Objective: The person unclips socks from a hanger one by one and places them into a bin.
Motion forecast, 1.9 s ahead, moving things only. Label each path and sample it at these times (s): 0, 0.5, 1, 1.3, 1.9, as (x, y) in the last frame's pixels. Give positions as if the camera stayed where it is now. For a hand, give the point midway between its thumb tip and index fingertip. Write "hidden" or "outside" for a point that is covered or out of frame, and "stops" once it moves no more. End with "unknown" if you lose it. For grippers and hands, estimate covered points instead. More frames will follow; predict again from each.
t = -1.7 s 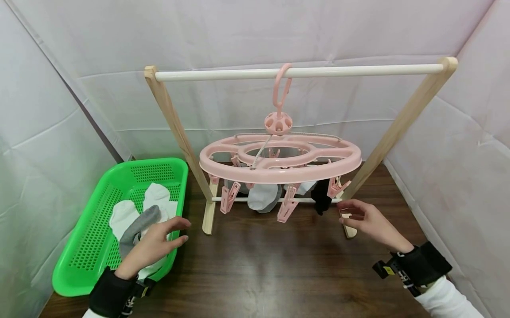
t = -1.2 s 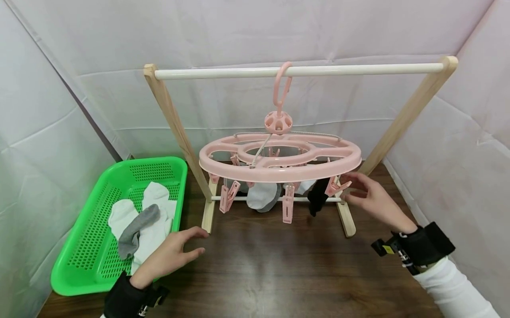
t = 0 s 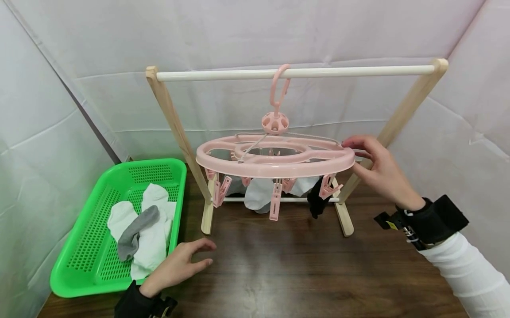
left hand: (220, 251) (222, 252) (222, 253) (220, 244) (223, 218)
right hand: (343, 154) (344, 169) (336, 180) (328, 184) (311, 192)

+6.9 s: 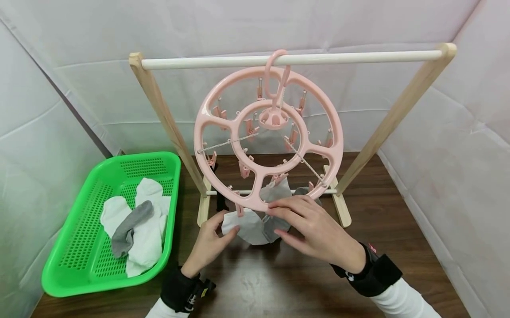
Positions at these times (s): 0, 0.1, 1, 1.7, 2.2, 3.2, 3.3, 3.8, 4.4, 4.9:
white sock: (245, 227) (245, 229) (251, 243) (258, 250) (264, 251) (250, 248) (250, 248) (218, 233) (133, 203) (127, 217)
left hand: (241, 221) (240, 223) (246, 233) (256, 237) (258, 245) (247, 236) (246, 235) (206, 218) (122, 196) (118, 202)
right hand: (272, 220) (273, 220) (272, 240) (264, 218) (260, 211) (269, 209) (270, 208) (272, 205) (275, 204) (283, 202)

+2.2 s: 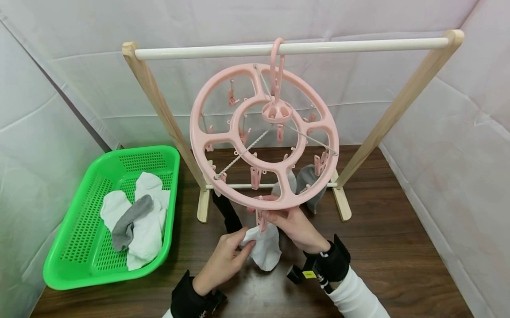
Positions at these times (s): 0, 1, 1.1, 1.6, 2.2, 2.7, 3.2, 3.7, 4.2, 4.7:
white sock: (264, 245) (249, 242) (249, 242) (217, 228) (130, 198) (125, 212) (108, 250) stops
left hand: (258, 238) (246, 230) (245, 229) (205, 213) (120, 191) (117, 197) (147, 200) (219, 198) (227, 192) (234, 204)
right hand: (260, 205) (268, 203) (269, 202) (272, 199) (275, 199) (283, 196) (294, 215) (285, 233) (282, 240) (280, 245)

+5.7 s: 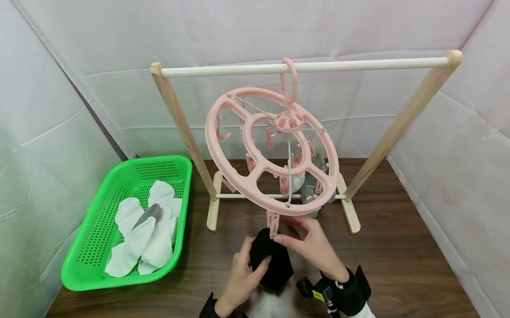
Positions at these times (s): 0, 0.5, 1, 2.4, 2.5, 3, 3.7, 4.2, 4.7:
black sock: (271, 259) (280, 258) (281, 268) (214, 241) (208, 238) (175, 216) (148, 213) (151, 221) (146, 224)
left hand: (269, 248) (278, 253) (279, 261) (213, 238) (206, 234) (174, 209) (151, 195) (150, 204) (147, 204)
right hand: (276, 222) (278, 214) (283, 215) (289, 215) (290, 217) (292, 220) (296, 239) (306, 246) (327, 232)

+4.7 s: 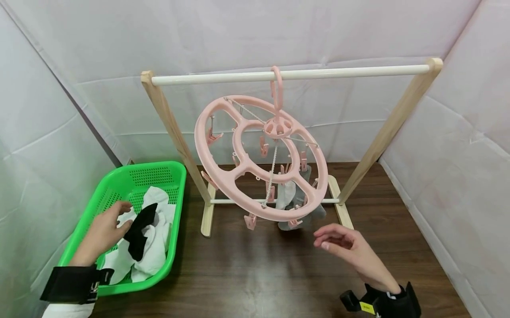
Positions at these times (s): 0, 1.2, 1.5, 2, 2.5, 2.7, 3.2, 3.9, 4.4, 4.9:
gray sock: (290, 223) (290, 223) (290, 223) (290, 223) (264, 246) (263, 247) (256, 248) (215, 242) (171, 232) (134, 219)
left hand: (141, 210) (214, 231) (229, 234) (253, 237) (262, 243) (260, 244) (249, 247) (215, 230) (168, 211) (124, 199)
right hand: (319, 235) (308, 198) (300, 203) (282, 215) (270, 218) (269, 218) (270, 218) (280, 221) (285, 220) (288, 222)

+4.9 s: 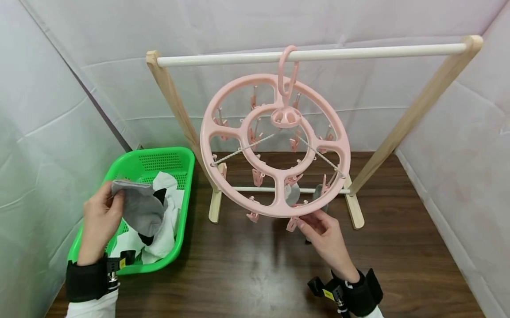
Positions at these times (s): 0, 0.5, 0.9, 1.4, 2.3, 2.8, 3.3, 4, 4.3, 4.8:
gray sock: (141, 207) (158, 221) (150, 222) stops
white sock: (292, 193) (292, 193) (292, 193) (292, 193) (292, 193) (292, 193) (271, 206) (269, 219) (255, 225) (218, 225)
left hand: (133, 186) (158, 198) (181, 203) (191, 207) (230, 220) (256, 219) (270, 205) (260, 207) (250, 211) (220, 208)
right hand: (297, 213) (299, 210) (300, 206) (304, 184) (294, 170) (290, 177) (282, 181) stops

